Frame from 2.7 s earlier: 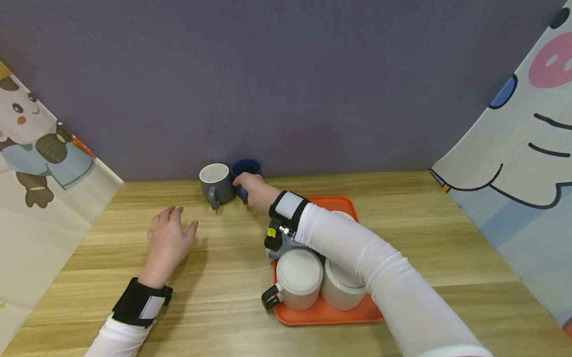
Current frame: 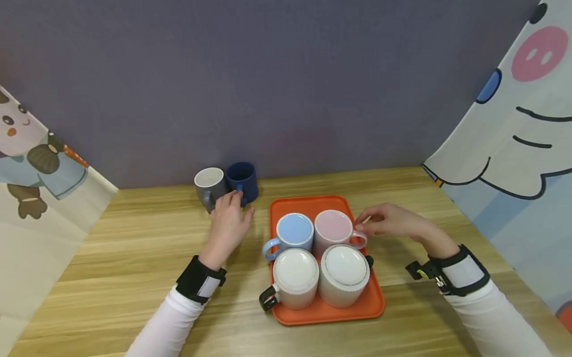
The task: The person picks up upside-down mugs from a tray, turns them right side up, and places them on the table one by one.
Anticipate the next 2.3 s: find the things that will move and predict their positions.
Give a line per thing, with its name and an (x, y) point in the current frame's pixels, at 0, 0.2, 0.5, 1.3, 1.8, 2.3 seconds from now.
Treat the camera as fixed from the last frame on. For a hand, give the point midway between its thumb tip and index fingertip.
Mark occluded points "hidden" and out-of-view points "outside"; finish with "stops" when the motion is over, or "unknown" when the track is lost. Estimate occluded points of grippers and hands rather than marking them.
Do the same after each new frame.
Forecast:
pink mug: (333, 231) (333, 231) (333, 231) (333, 231) (331, 228) (333, 218)
left hand: (248, 201) (251, 203) (256, 205) (262, 206) (262, 205) (268, 194)
right hand: (361, 231) (359, 239) (358, 241) (360, 244) (358, 240) (362, 226)

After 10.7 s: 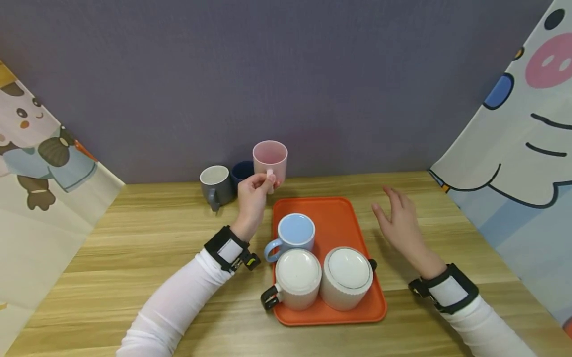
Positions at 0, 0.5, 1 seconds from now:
right hand: (383, 196) (390, 201) (393, 203)

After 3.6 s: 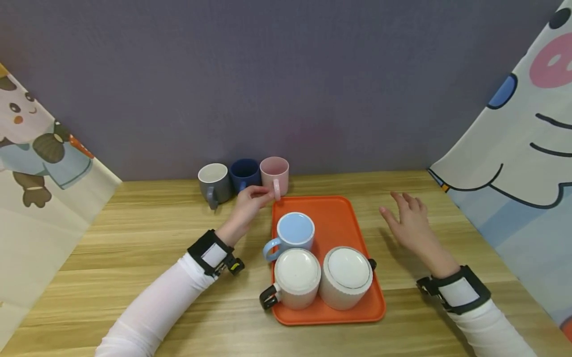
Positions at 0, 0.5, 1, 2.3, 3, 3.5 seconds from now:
left hand: (273, 192) (279, 224) (278, 238) (281, 252) (282, 247) (281, 233)
right hand: (392, 202) (384, 202) (374, 201) (352, 195) (348, 193) (345, 189)

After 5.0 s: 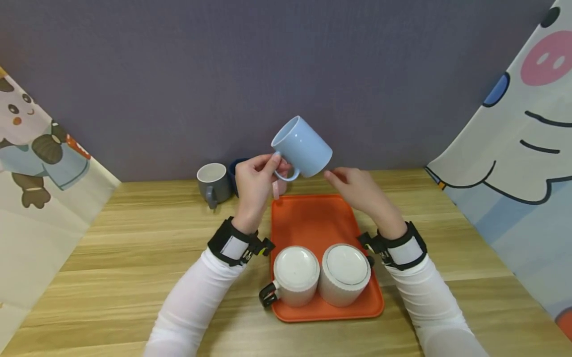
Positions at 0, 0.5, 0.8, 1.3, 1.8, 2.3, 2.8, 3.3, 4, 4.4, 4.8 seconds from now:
light blue mug: (302, 147) (306, 136) (310, 133) (316, 125) (320, 124) (323, 121) (323, 118) (321, 117) (325, 113) (335, 109) (334, 112)
left hand: (284, 156) (288, 145) (292, 143) (299, 138) (304, 139) (305, 138) (306, 138) (310, 140) (307, 140) (289, 142) (279, 154)
right hand: (329, 177) (318, 175) (313, 171) (311, 162) (315, 153) (317, 149) (323, 143) (329, 142) (337, 138) (344, 135) (339, 137)

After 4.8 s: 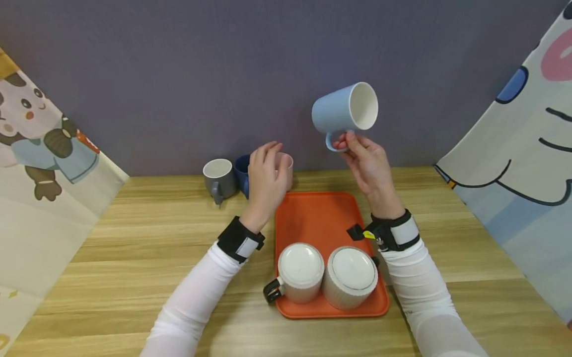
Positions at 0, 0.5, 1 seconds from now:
light blue mug: (345, 109) (335, 124) (328, 139)
left hand: (287, 151) (276, 172) (271, 187)
right hand: (349, 135) (340, 142) (333, 149)

